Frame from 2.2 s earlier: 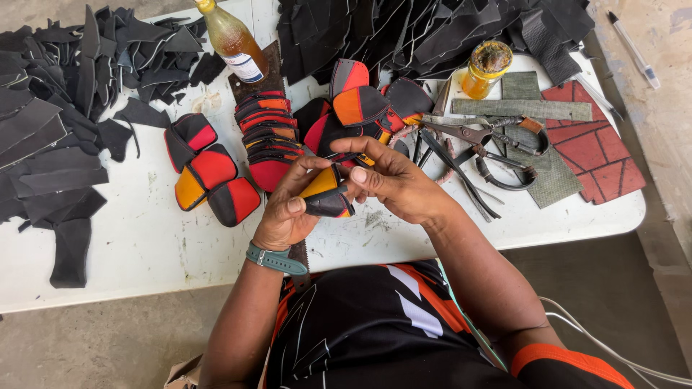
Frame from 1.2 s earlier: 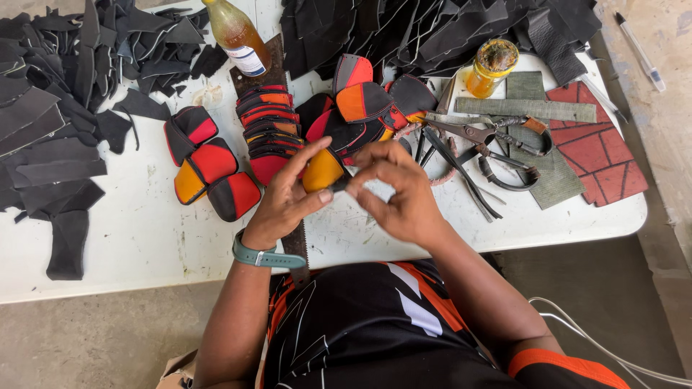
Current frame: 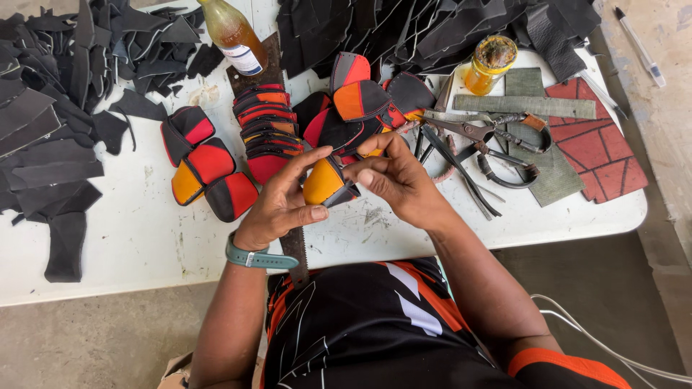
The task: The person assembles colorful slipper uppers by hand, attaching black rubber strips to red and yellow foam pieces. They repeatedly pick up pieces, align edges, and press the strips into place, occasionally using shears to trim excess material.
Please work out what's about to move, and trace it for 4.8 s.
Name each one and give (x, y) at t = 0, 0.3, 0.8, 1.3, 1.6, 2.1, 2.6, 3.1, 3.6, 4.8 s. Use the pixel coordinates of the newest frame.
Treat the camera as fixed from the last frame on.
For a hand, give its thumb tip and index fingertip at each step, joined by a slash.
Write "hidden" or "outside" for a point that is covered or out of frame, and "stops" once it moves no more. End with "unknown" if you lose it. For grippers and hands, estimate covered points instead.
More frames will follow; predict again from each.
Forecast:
yellow and black stitched foam piece: (328, 183) (336, 182) (333, 189) (330, 182) (335, 188) (342, 190) (350, 190) (355, 180) (362, 174) (402, 156)
large metal shears with wrapped handles: (483, 133) (483, 133) (483, 133) (483, 133) (483, 133) (483, 133) (483, 133) (483, 133) (501, 133) (501, 142)
left hand: (326, 209)/(328, 147) (338, 220)/(326, 153) (348, 225)/(315, 163) (342, 221)/(309, 157) (350, 227)/(320, 162) (346, 226)/(326, 163) (366, 224)/(352, 166) (373, 208)/(356, 167) (379, 205)/(365, 160) (407, 198)/(405, 148)
right hand: (356, 181)/(362, 153) (346, 199)/(355, 142) (353, 185)/(354, 171) (345, 209)/(348, 197) (355, 183)/(359, 175) (368, 160)/(357, 139) (366, 193)/(362, 159) (453, 164)/(447, 137) (524, 152)/(530, 140) (501, 157)/(524, 151)

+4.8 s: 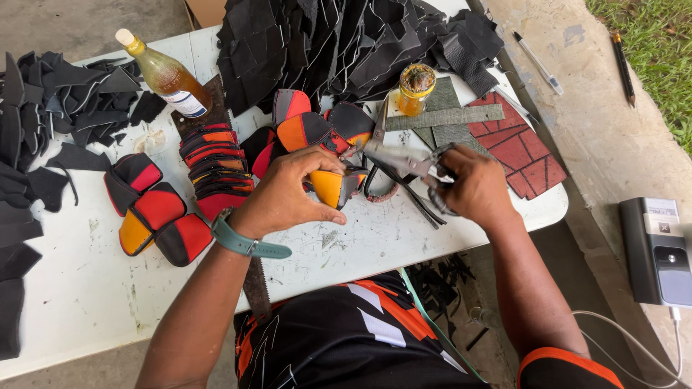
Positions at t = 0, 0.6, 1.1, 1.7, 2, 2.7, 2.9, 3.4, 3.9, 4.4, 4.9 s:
yellow and black stitched foam piece: (335, 187) (302, 200) (295, 195) (302, 205) (299, 205) (290, 210) (296, 219) (304, 219) (281, 196) (286, 214) (288, 224)
left hand: (344, 225)/(337, 179) (314, 208)/(292, 196) (304, 211)/(283, 193) (286, 215)/(281, 195) (278, 215)/(253, 199) (309, 220)/(288, 196) (301, 222)/(297, 202) (302, 228)/(302, 206) (227, 229)/(269, 189) (306, 265)/(301, 200) (300, 265)/(309, 211)
right hand: (428, 179)/(446, 172) (330, 232)/(325, 170) (300, 232)/(283, 194) (299, 231)/(285, 194) (301, 239)/(285, 200) (311, 217)/(280, 193) (312, 206)/(284, 196) (319, 204)/(304, 178) (310, 212)/(299, 170) (327, 180)/(295, 171) (329, 188)/(284, 177)

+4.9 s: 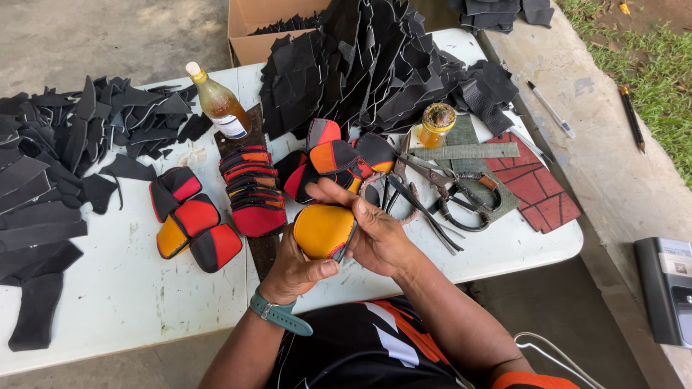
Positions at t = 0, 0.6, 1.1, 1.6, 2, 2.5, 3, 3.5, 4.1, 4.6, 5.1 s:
yellow and black stitched foam piece: (324, 231) (317, 227) (320, 223) (322, 227) (323, 221) (325, 213) (330, 210) (335, 209) (334, 201) (323, 227) (324, 239)
left hand: (334, 268)/(342, 222) (308, 253)/(325, 211) (321, 239)/(335, 205) (321, 254)/(336, 215) (323, 242)/(332, 225) (325, 231)/(334, 219) (331, 220)/(344, 212) (324, 217)/(343, 209) (339, 216)/(338, 206) (338, 240)/(332, 232) (343, 249)/(332, 242)
right hand: (363, 201)/(324, 191) (350, 200)/(311, 199) (348, 206)/(320, 194) (349, 203)/(322, 195) (353, 202)/(323, 197) (358, 204)/(327, 192) (354, 208)/(329, 194) (352, 198)/(341, 185) (337, 218)/(351, 172) (339, 242)/(326, 220) (330, 241)/(335, 234)

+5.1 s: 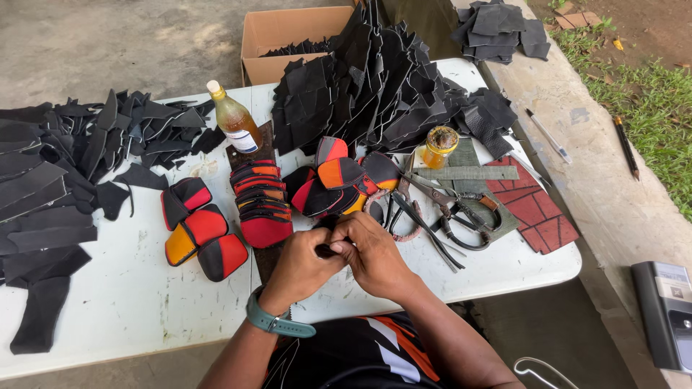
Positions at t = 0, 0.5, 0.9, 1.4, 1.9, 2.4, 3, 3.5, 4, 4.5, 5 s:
yellow and black stitched foam piece: (328, 244) (344, 234) (340, 243) (335, 239) (334, 238) (333, 234) (330, 233) (324, 226) (327, 211) (329, 232) (325, 230)
left hand: (346, 255)/(335, 248) (332, 237)/(331, 235) (327, 252)/(318, 235) (344, 249)/(332, 230) (323, 245)/(324, 234) (327, 237)/(322, 217) (333, 236)/(327, 222) (327, 241)/(315, 216) (330, 235)/(296, 190) (328, 249)/(323, 206) (333, 254)/(319, 201)
right hand: (334, 246)/(339, 240) (328, 255)/(329, 210) (332, 268)/(322, 226) (341, 259)/(330, 219) (339, 255)/(328, 221) (338, 250)/(325, 216) (352, 227)/(330, 207) (345, 228)/(323, 213) (341, 222)/(335, 200) (367, 212)/(330, 201) (353, 216)/(328, 211)

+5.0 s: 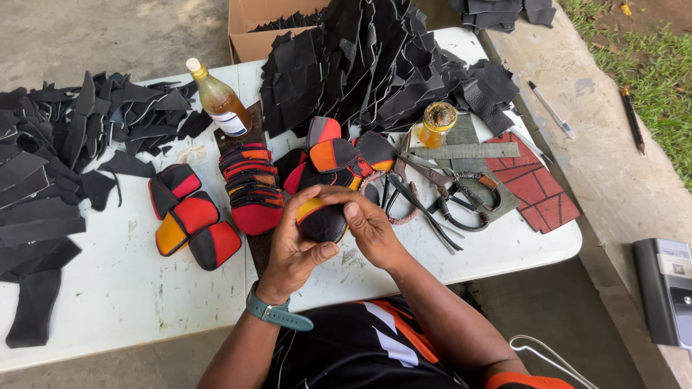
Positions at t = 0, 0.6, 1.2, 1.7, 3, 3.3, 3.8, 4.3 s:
yellow and black stitched foam piece: (322, 219) (319, 215) (327, 207) (333, 217) (305, 230) (314, 232) (297, 243) (199, 253)
red and black stitched foam piece: (215, 245) (215, 245) (215, 245) (215, 245) (260, 236) (276, 240) (271, 244) (172, 244)
left hand: (331, 245)/(315, 189) (329, 228)/(320, 189) (340, 218)/(329, 180) (329, 230)/(329, 206) (281, 241)/(265, 222) (287, 248)/(263, 211) (294, 264)/(275, 211) (196, 256)/(157, 219)
right hand: (351, 205)/(325, 200) (345, 206)/(320, 196) (349, 208)/(329, 189) (350, 208)/(330, 195) (309, 243)/(307, 204) (317, 241)/(311, 203) (299, 256)/(296, 214) (295, 231)/(281, 216)

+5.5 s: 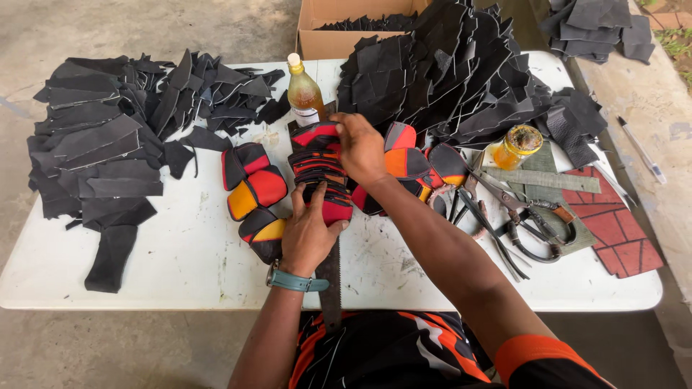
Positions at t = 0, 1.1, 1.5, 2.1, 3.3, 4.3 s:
red stitched foam piece with dark edge: (317, 134) (367, 190) (379, 213) (355, 212) (437, 213) (414, 232)
left hand: (346, 223)/(320, 179) (373, 187)/(362, 154) (383, 214)/(371, 179) (368, 208)/(354, 187) (432, 267)/(396, 188) (407, 242)/(412, 190)
right hand: (341, 125)/(337, 118) (398, 218)/(416, 174) (404, 235)/(402, 215) (390, 249)/(392, 243) (462, 250)/(466, 210) (436, 236)/(436, 224)

